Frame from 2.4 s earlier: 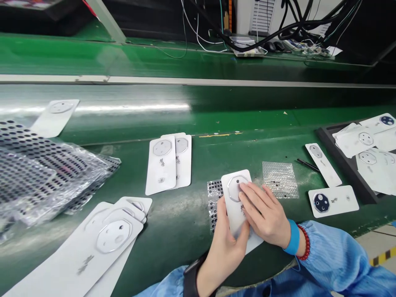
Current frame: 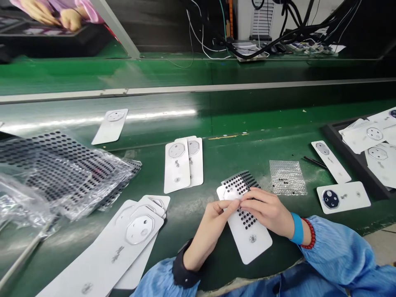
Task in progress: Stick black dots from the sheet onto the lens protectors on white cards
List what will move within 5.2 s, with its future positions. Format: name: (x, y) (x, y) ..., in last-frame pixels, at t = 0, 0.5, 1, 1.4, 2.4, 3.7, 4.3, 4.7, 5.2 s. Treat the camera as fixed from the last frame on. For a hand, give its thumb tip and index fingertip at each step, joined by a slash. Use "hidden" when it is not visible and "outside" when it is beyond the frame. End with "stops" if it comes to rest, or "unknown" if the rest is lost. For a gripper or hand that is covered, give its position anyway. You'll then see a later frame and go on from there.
white card with lens protector: (245, 223) (245, 223) (219, 201) (246, 225) (245, 224) (385, 161) outside stops
clear sheet of black dots: (243, 198) (245, 195) (252, 193) (252, 182) (252, 182) (252, 182) (260, 178) (253, 184) (252, 183)
white card with lens protector: (177, 165) (177, 165) (177, 165) (177, 165) (177, 165) (172, 161) (231, 191) (244, 198) (244, 198)
left hand: (242, 200)/(248, 210) (241, 198)/(247, 211) (219, 194)/(195, 177) (247, 214)/(244, 206) (247, 213)/(242, 202) (183, 164)/(152, 153) (230, 190)/(233, 192) (245, 194)/(249, 195) (240, 192)/(241, 205)
right hand: (246, 206)/(239, 210) (244, 209)/(238, 210) (254, 192)/(251, 197) (246, 197)/(240, 204) (252, 205)/(242, 189) (345, 175)/(345, 160) (260, 195)/(252, 188) (249, 194)/(243, 195) (248, 197)/(244, 201)

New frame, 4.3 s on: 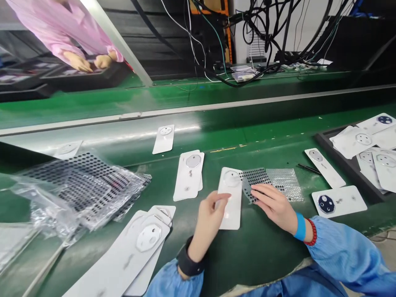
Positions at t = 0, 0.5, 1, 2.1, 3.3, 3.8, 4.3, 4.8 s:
clear sheet of black dots: (256, 185) (249, 191) (250, 190) (263, 184) (256, 192) (260, 200) (261, 206) (271, 200)
white card with lens protector: (230, 198) (242, 205) (242, 205) (244, 210) (238, 217) (238, 217) (229, 201) (249, 220)
left hand: (229, 197)/(232, 199) (243, 200)/(247, 202) (239, 199)/(240, 211) (243, 210)/(238, 196) (234, 198)/(238, 206) (242, 201)/(247, 210) (224, 196)/(202, 181) (246, 210)/(242, 205)
right hand: (257, 201)/(249, 195) (246, 200)/(241, 201) (246, 204)/(243, 208) (252, 201)/(242, 197) (247, 205)/(242, 198) (245, 208)/(237, 209) (253, 190)/(250, 195) (249, 200)/(241, 207)

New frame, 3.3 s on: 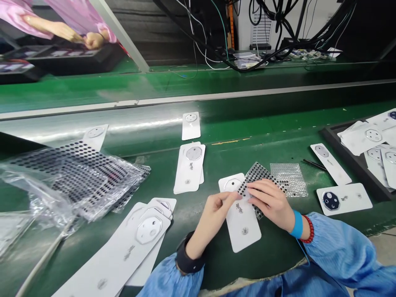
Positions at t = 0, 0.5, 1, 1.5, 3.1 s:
clear sheet of black dots: (260, 188) (264, 197) (265, 203) (278, 198) (278, 198)
white card with lens protector: (240, 213) (240, 213) (231, 196) (253, 217) hidden
left hand: (236, 194)/(240, 202) (245, 197)/(250, 205) (226, 191)/(203, 175) (249, 206)/(245, 201) (273, 163)/(268, 154)
right hand: (250, 201)/(245, 193) (248, 204)/(239, 205) (256, 186)/(254, 190) (253, 197)/(244, 203) unknown

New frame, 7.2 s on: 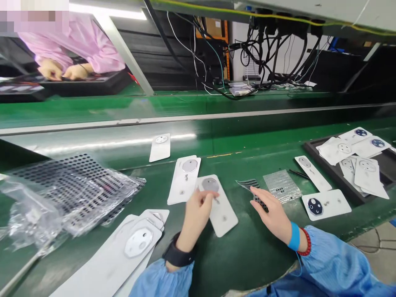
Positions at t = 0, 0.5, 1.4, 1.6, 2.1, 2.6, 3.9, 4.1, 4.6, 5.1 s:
clear sheet of black dots: (252, 192) (246, 208) (254, 208) (257, 189) (257, 189) (257, 189) (252, 212) (255, 204) (265, 195) (265, 195)
white card with lens protector: (217, 205) (240, 213) (219, 194) (235, 205) (243, 213) (235, 210) (245, 222) stops
left hand: (216, 193)/(218, 197) (239, 197)/(243, 205) (217, 189)/(208, 178) (234, 200)/(224, 184) (241, 207)/(237, 192) (231, 194)/(228, 189) (242, 203)/(246, 206) (231, 194)/(235, 204) (242, 206)/(241, 197) (240, 206)/(239, 195)
right hand: (252, 205)/(247, 191) (242, 197)/(238, 200) (254, 196)/(253, 202) (251, 193)/(250, 197) (250, 201)/(240, 200) (248, 203)/(238, 190) (246, 209)/(240, 213) (248, 200)/(245, 204) (245, 199)/(240, 204) (245, 210)/(236, 200)

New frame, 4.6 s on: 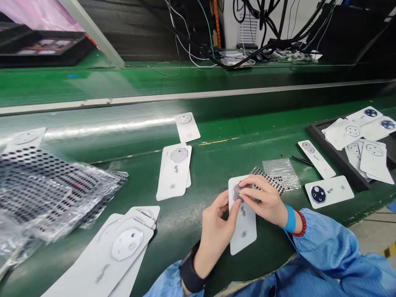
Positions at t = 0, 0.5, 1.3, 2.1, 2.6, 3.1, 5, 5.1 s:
clear sheet of black dots: (266, 184) (266, 184) (266, 184) (266, 184) (266, 184) (263, 192) (211, 200) (211, 200)
white card with lens protector: (243, 214) (243, 216) (237, 208) (320, 161) hidden hidden hidden hidden
white card with lens protector: (187, 127) (187, 127) (187, 127) (187, 127) (212, 120) hidden (157, 208) (160, 213)
left hand: (242, 201)/(240, 190) (239, 201)/(237, 188) (230, 197)/(230, 190) (224, 151)/(220, 146) (222, 121)/(214, 119) unknown
right hand: (244, 195)/(238, 200) (244, 206)/(234, 194) (252, 199)/(248, 174) (332, 147)/(324, 145) unknown

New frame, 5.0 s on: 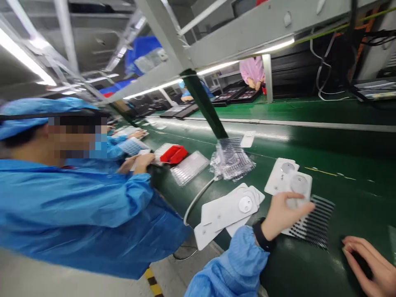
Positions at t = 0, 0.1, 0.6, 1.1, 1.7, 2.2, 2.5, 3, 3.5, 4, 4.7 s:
clear sheet of black dots: (311, 221) (311, 221) (324, 265) (331, 242) (340, 215) stops
white card with lens protector: (296, 198) (290, 203) (286, 203) (322, 258) (321, 262) (314, 259) (313, 262) (316, 264) (322, 266) (319, 269) (314, 261)
left hand: (312, 207)/(306, 203) (307, 203)/(303, 203) (305, 204)/(297, 197) (334, 245)/(329, 228) (326, 240)/(328, 228) (331, 234)/(325, 227) (335, 240)/(324, 233) (334, 242)/(323, 237) (340, 248)/(331, 242) (337, 252)/(328, 254) (327, 238)/(321, 236)

